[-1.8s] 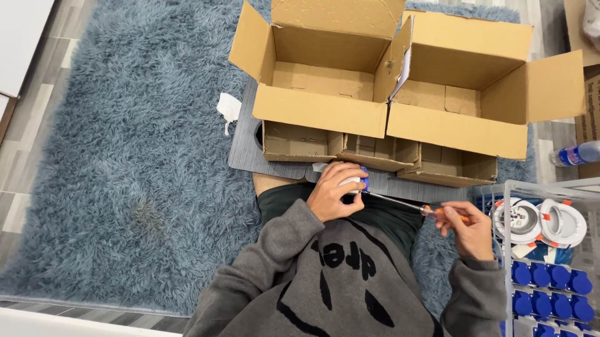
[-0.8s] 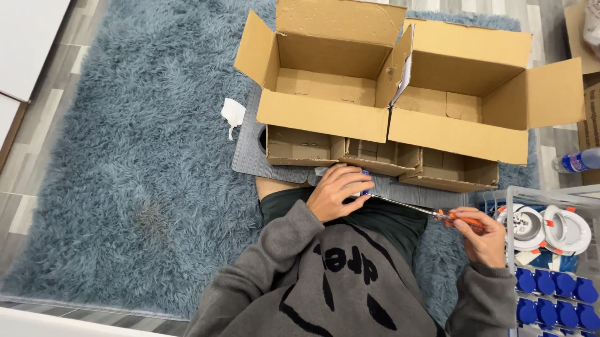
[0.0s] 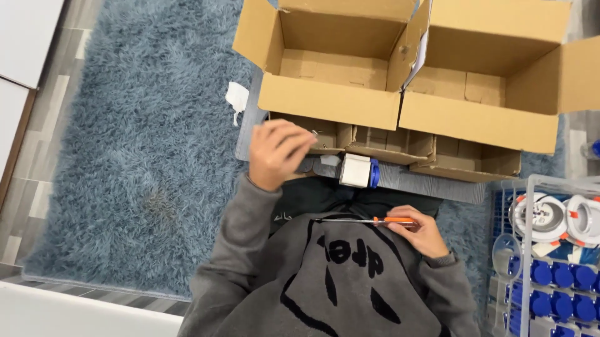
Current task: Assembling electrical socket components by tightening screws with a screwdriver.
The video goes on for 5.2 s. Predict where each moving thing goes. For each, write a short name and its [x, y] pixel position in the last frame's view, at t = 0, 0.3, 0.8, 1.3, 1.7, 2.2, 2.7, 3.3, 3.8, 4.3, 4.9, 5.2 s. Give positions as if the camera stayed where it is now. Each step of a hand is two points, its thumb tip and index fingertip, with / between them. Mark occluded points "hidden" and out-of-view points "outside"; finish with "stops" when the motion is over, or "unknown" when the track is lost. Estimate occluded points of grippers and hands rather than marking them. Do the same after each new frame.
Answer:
orange-handled screwdriver: [369, 221] [364, 213] [365, 212] [373, 223] [375, 231] [385, 251] [385, 251] [385, 251] [365, 229] [373, 223] [398, 212] [387, 215]
blue socket insert with flip lid: [374, 173] [374, 173] [366, 164] [363, 172] [362, 173] [377, 206] [371, 200] [349, 185] [339, 178] [321, 166] stops
black gasket ring: hidden hidden hidden hidden hidden hidden [420, 203] [481, 154] stops
left hand: [313, 137]/[313, 137] [338, 154]/[335, 151] [366, 174]/[379, 166] [366, 192]/[381, 169] [371, 194]/[373, 172] [382, 238]/[383, 211] [384, 226]/[377, 201] [365, 209]/[349, 184] [345, 191]/[341, 168] [300, 158]/[323, 147] [305, 151]/[320, 147] [308, 150]/[325, 149]
right hand: [390, 223]/[390, 212] [381, 227]/[380, 214] [381, 225]/[378, 216] [388, 227]/[388, 217] [390, 219]/[389, 211] [395, 201]/[393, 189] [409, 198]/[410, 190] [502, 154]/[510, 146] [379, 226]/[376, 216] [388, 228]/[381, 215] [419, 219]/[421, 197] [415, 219]/[415, 203]

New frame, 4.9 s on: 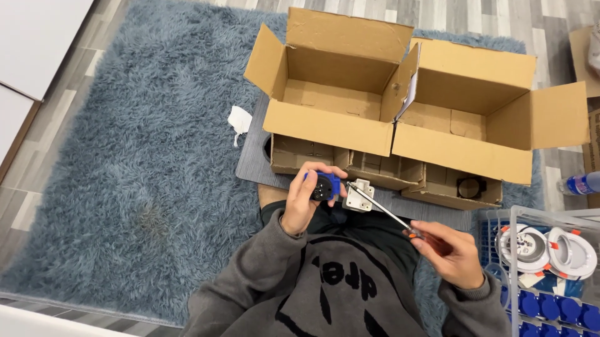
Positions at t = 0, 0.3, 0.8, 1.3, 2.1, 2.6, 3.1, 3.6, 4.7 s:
orange-handled screwdriver: [398, 221] [391, 222] [385, 214] [386, 216] [385, 221] [381, 231] [377, 235] [376, 218] [377, 220]
left hand: [312, 173]/[326, 171] [315, 173]/[330, 173] [325, 175]/[338, 176] [328, 177]/[338, 182] [330, 179]/[339, 189] [332, 178]/[339, 189] [337, 183]/[346, 193] [331, 169]/[344, 182] [333, 169]/[346, 183]
right hand: [415, 246]/[416, 224] [411, 245]/[411, 228] [409, 240]/[408, 223] [409, 240]/[407, 224] [404, 239]/[399, 225] [401, 244]/[387, 230] [399, 247]/[383, 236] [397, 238]/[391, 222] [390, 237]/[384, 224]

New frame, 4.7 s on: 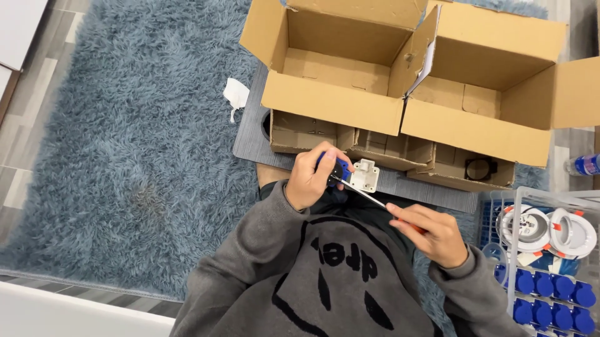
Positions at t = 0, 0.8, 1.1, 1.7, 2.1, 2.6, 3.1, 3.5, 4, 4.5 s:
orange-handled screwdriver: [382, 205] [383, 201] [384, 199] [386, 198] [380, 208] [356, 213] [355, 212] [374, 232] stops
blue socket insert with flip lid: [335, 168] [331, 166] [331, 164] [333, 163] [326, 160] [305, 163] [333, 175] [356, 193] [357, 194] [360, 206]
left hand: [335, 149]/[350, 164] [326, 147]/[340, 158] [327, 142]/[343, 154] [329, 141]/[344, 157] [324, 146]/[335, 152] [310, 160]/[310, 143] [341, 191]/[341, 163] [356, 183]/[360, 178] [361, 193]/[368, 178] [353, 187]/[367, 186]
right hand: [394, 220]/[389, 207] [394, 216]/[391, 202] [396, 213]/[392, 199] [399, 208]/[393, 198] [387, 224]/[382, 205] [362, 216]/[358, 208] [361, 215]/[356, 205] [354, 216]/[377, 180] [348, 196]/[361, 174] [347, 217]/[365, 185]

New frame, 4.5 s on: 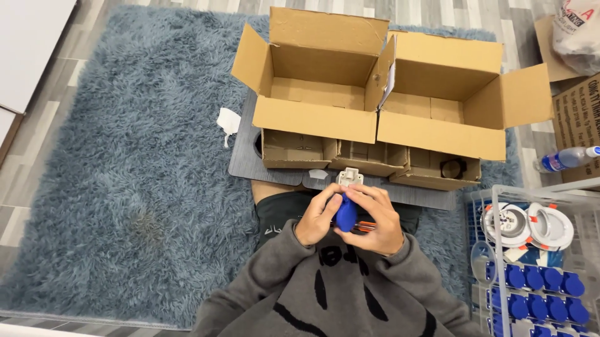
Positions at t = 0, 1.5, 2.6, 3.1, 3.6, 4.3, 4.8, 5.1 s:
left hand: [338, 197]/[351, 195] [335, 192]/[349, 197] [330, 189]/[347, 192] [332, 190]/[347, 198] [334, 195]/[347, 191] [330, 196]/[344, 189] [347, 216]/[346, 183] [352, 224]/[346, 188]
right hand: [335, 225]/[348, 193] [335, 227]/[349, 186] [359, 227]/[351, 195] [375, 212]/[356, 194] [331, 229]/[350, 195] [337, 231]/[350, 196] [348, 222]/[360, 184] [364, 203]/[359, 183]

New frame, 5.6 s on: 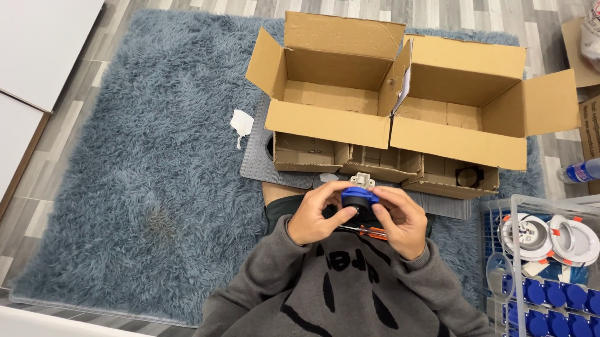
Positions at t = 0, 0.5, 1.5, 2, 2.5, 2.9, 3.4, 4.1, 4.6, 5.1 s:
blue socket insert with flip lid: [358, 200] [356, 198] [322, 89] [360, 107] stops
white socket housing: [362, 181] [362, 181] [359, 187] [355, 180] [366, 195] [365, 191] [377, 186] [374, 175] [373, 181] [370, 183]
left hand: [354, 208]/[354, 185] [359, 216]/[356, 177] [326, 103]/[325, 87] [322, 109]/[321, 103] [335, 187]/[341, 159] [361, 210]/[356, 165] [366, 203]/[363, 160] [370, 200]/[366, 156] [371, 202]/[366, 160] [365, 194]/[364, 159]
right hand: [373, 204]/[374, 189] [368, 206]/[372, 193] [362, 203]/[365, 188] [356, 197]/[359, 190] [370, 214]/[376, 208] [392, 221]/[398, 176] [382, 209]/[387, 178] [372, 200]/[391, 158] [395, 197]/[387, 159] [369, 208]/[381, 168]

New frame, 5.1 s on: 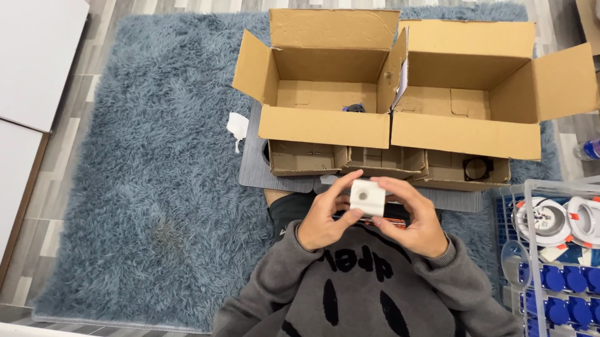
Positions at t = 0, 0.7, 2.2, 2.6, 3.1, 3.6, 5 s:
white socket housing: [367, 198] [368, 199] [400, 86] stops
white socket with blue cap: hidden hidden hidden outside outside [587, 330] [337, 208]
left hand: [363, 211]/[360, 171] [375, 223]/[364, 178] [378, 213]/[381, 200] [374, 214]/[377, 204] [378, 212]/[381, 203] [372, 210]/[375, 201] [350, 200]/[337, 198]
right hand: [369, 222]/[378, 181] [375, 216]/[381, 173] [539, 98]/[562, 104] outside [570, 332]/outside [560, 332]/[597, 333] [343, 210]/[349, 188]

